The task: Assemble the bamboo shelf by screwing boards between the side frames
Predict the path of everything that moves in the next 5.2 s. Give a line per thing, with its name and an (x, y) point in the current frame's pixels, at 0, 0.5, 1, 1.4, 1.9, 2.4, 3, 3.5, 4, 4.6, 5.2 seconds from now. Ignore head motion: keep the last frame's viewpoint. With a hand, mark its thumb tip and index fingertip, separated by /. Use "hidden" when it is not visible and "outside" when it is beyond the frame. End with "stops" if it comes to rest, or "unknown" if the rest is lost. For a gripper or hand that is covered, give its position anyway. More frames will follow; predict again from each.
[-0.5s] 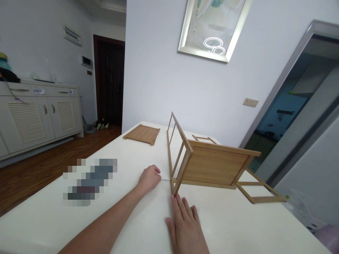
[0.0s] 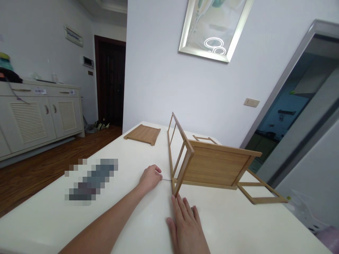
small metal hex key: (164, 179) (165, 179) (164, 180) (165, 180) (165, 180) (164, 180) (164, 179) (165, 180) (166, 181) (166, 180) (163, 166)
left hand: (160, 177)/(160, 173) (160, 176)/(161, 174) (161, 177)/(161, 175) (161, 178)/(161, 175) (161, 176)/(162, 176) (159, 176)/(160, 177) (159, 176)/(161, 177) (160, 176)/(161, 177) (158, 178)/(161, 178) (158, 177)/(161, 178) (159, 164)/(160, 163)

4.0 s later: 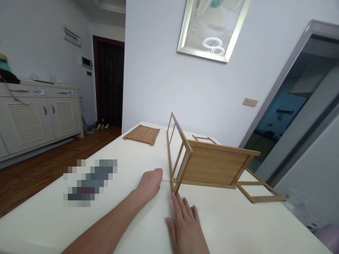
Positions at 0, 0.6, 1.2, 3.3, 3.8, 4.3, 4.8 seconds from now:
small metal hex key: (165, 181) (165, 180) (162, 166) (178, 140) stops
left hand: (157, 178)/(160, 178) (157, 177)/(160, 178) (158, 164)/(159, 163) (172, 134)/(172, 133) stops
right hand: (169, 217)/(171, 194) (169, 217)/(172, 194) (168, 213)/(171, 193) (186, 152)/(191, 138) (190, 153)/(190, 138) (189, 182)/(185, 175) (190, 179)/(187, 174)

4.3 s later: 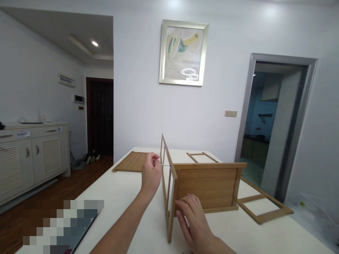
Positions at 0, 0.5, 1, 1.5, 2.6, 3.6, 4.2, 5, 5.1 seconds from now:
right hand: (181, 213)/(175, 205) (182, 209)/(179, 203) (178, 218)/(173, 216) (175, 222)/(172, 217) stops

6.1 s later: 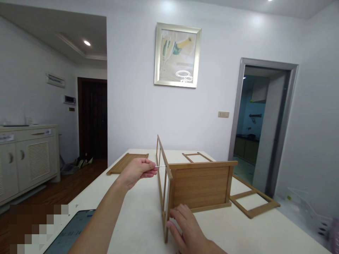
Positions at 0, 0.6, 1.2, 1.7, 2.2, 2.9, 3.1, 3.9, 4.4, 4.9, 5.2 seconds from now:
small metal hex key: (159, 167) (158, 167) (159, 166) (159, 166) (159, 166) (159, 166) (159, 166) (159, 166) (160, 166) (156, 164) (154, 187)
left hand: (158, 164)/(154, 166) (156, 167)/(154, 165) (157, 165)/(153, 162) (156, 167)/(154, 164) (157, 165)/(154, 165) (156, 160)/(154, 164) (156, 162)/(154, 165) (157, 169)/(154, 164) (156, 169)/(156, 167) (154, 167)/(153, 163) (152, 189)/(152, 185)

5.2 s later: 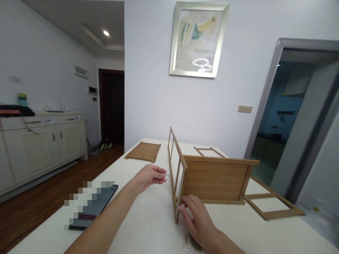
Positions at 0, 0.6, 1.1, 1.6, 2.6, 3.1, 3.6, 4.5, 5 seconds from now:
small metal hex key: (167, 175) (166, 191) (166, 198) stops
left hand: (165, 177)/(165, 173) (168, 187)/(163, 190) (162, 197)/(163, 197) (162, 197)/(164, 195) (161, 198)/(164, 194) (162, 199)/(164, 198) (162, 200)/(164, 198) stops
right hand: (182, 208)/(179, 203) (180, 208)/(178, 204) (180, 208)/(179, 205) (180, 208)/(178, 205) (180, 209)/(179, 205) (180, 209)/(179, 205) (180, 209)/(179, 205) (175, 217)/(178, 215) (174, 218)/(173, 213)

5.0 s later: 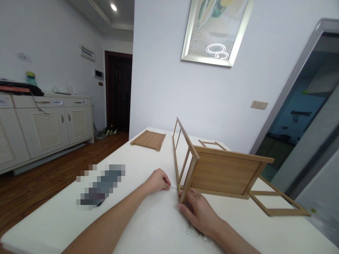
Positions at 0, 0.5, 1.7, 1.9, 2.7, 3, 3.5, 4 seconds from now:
left hand: (169, 188)/(170, 186) (166, 185)/(168, 182) (166, 182)/(165, 184) (166, 181)/(165, 182) (165, 183)/(166, 182) (164, 184)/(166, 183) (165, 183)/(167, 183) (164, 181)/(167, 182)

